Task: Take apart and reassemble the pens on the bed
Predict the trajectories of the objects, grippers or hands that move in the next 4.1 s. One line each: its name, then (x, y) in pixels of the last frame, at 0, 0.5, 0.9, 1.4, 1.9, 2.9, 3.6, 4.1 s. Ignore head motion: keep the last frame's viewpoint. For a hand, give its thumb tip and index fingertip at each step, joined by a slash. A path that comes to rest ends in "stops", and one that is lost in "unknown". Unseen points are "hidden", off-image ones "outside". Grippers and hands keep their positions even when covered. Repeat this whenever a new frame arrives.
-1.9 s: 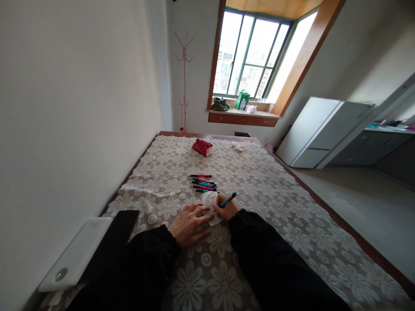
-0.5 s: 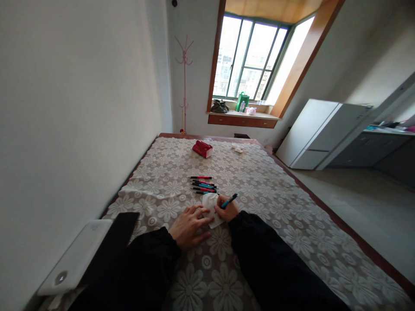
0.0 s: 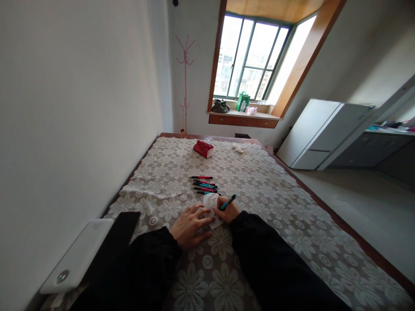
white tissue: (211, 206) (212, 207) (212, 208) (211, 205) (213, 208) (221, 203) (244, 195) (255, 196)
teal and black pen: (228, 202) (228, 202) (229, 202) (227, 203) (232, 200) (239, 198) (248, 194) (214, 214)
left hand: (211, 236)/(216, 221) (211, 236)/(216, 221) (210, 237)/(216, 221) (210, 236)/(215, 222) (211, 236)/(216, 221) (205, 221)/(211, 214) (205, 218)/(208, 212) (209, 225)/(214, 223)
right hand: (215, 209)/(219, 210) (216, 209)/(221, 209) (214, 207)/(219, 207) (213, 211)/(218, 210) (214, 204)/(221, 206) (230, 195)/(229, 188) (246, 185)/(246, 183) (212, 208)/(214, 203)

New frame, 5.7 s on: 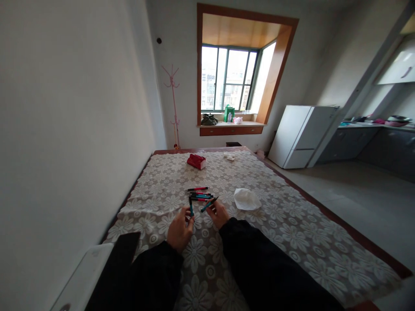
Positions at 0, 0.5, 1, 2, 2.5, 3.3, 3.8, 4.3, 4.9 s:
teal and black pen: (209, 205) (200, 209) (199, 212) (205, 211) (206, 213) (208, 213) (202, 210) stops
left hand: (192, 218)/(193, 211) (198, 221)/(201, 213) (198, 220)/(202, 212) (198, 219)/(198, 213) (193, 216)/(194, 213) (196, 219)/(195, 219) (199, 220)/(198, 214) (197, 217)/(195, 212) (200, 221)/(198, 217)
right hand: (207, 209)/(206, 205) (201, 218)/(199, 214) (202, 219)/(197, 211) (203, 212)/(203, 209) (203, 213)/(203, 213) (201, 215)/(202, 217) (200, 218)/(202, 216) (201, 215)/(201, 210) (200, 218)/(200, 214)

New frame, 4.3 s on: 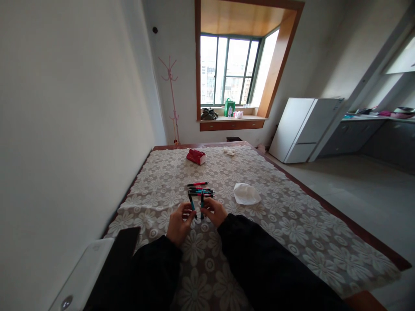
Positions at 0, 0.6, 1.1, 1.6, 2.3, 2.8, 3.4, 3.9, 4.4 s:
teal and black pen: (192, 205) (197, 207) (198, 207) (198, 208) (197, 206) (195, 206) (197, 208) (212, 197) hidden
teal and black pen: (202, 206) (200, 207) (201, 207) (201, 208) (200, 207) (202, 207) (201, 208) (215, 196) hidden
left hand: (196, 212)/(194, 207) (199, 217)/(197, 213) (200, 217)/(199, 213) (201, 218)/(200, 214) (200, 216)/(198, 213) (199, 215)/(197, 211) (202, 220)/(199, 215) (201, 217)/(201, 210) (201, 221)/(203, 222)
right hand: (201, 211)/(200, 205) (199, 214)/(199, 209) (200, 213)/(200, 208) (199, 212)/(202, 209) (199, 213)/(202, 210) (199, 212)/(203, 209) (197, 216)/(201, 211) (208, 200)/(206, 200) (202, 201)/(195, 184)

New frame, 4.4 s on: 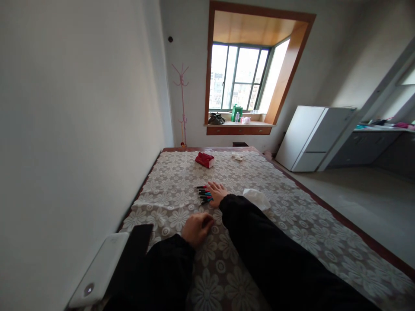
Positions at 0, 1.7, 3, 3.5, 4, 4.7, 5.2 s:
white tissue: (257, 199) (291, 198) (300, 205) stops
bunch of red and teal pens: (206, 194) (192, 204) (185, 190) (186, 193) (188, 193) (193, 193) (193, 193)
left hand: (213, 222)/(214, 223) (201, 206)/(198, 208) (179, 205)/(168, 195) (180, 204)/(172, 196) (181, 203)/(176, 197) (211, 217)/(210, 212) (210, 216)/(211, 213)
right hand: (212, 203)/(205, 186) (288, 193)/(295, 182) (186, 197)/(183, 190) (193, 199)/(191, 197) (195, 196)/(194, 194) (214, 218)/(213, 217) (218, 216)/(214, 215)

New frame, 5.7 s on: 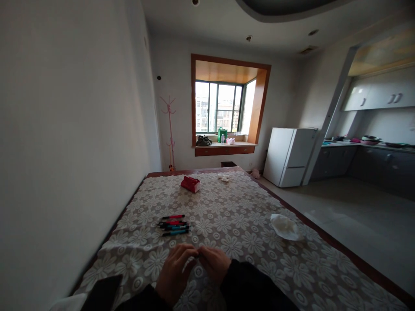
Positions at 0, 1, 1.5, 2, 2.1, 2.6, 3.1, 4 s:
teal and black pen: (196, 254) (197, 258) (199, 260) (204, 254) (204, 255) (211, 255) (213, 252) (218, 248)
left hand: (194, 262)/(199, 258) (193, 256)/(193, 265) (197, 261)/(196, 257) (190, 253)/(189, 258) (191, 256)/(191, 256) (184, 253)/(184, 252) (188, 259)/(191, 260) (191, 261)/(191, 261)
right hand: (199, 260)/(196, 260) (199, 260)/(199, 259) (199, 263)/(197, 258) (202, 257)/(200, 254) (202, 256)/(201, 256) (207, 254)/(205, 255) (209, 253)/(208, 253) (212, 250)/(213, 248)

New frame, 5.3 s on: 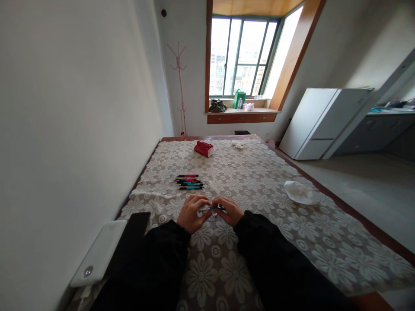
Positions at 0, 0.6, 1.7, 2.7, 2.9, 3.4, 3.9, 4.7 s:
teal and black pen: (215, 207) (208, 204) (204, 203) (209, 206) (210, 209) (211, 209) (202, 201) (202, 206)
thin pen refill: hidden hidden (222, 197) (216, 202) (215, 204) (216, 206) (216, 204) (217, 201)
left hand: (211, 213)/(211, 207) (203, 203)/(205, 201) (205, 205)/(206, 201) (210, 209)/(211, 205) (212, 211)/(212, 208) (212, 212)/(211, 208) (204, 203)/(204, 200) (207, 207)/(210, 205)
right hand: (214, 210)/(212, 208) (214, 206)/(214, 206) (221, 197)/(221, 197) (217, 203)/(215, 199) (218, 202)/(218, 202) (218, 202)/(219, 203) (217, 215)/(213, 211) (218, 203)/(217, 202)

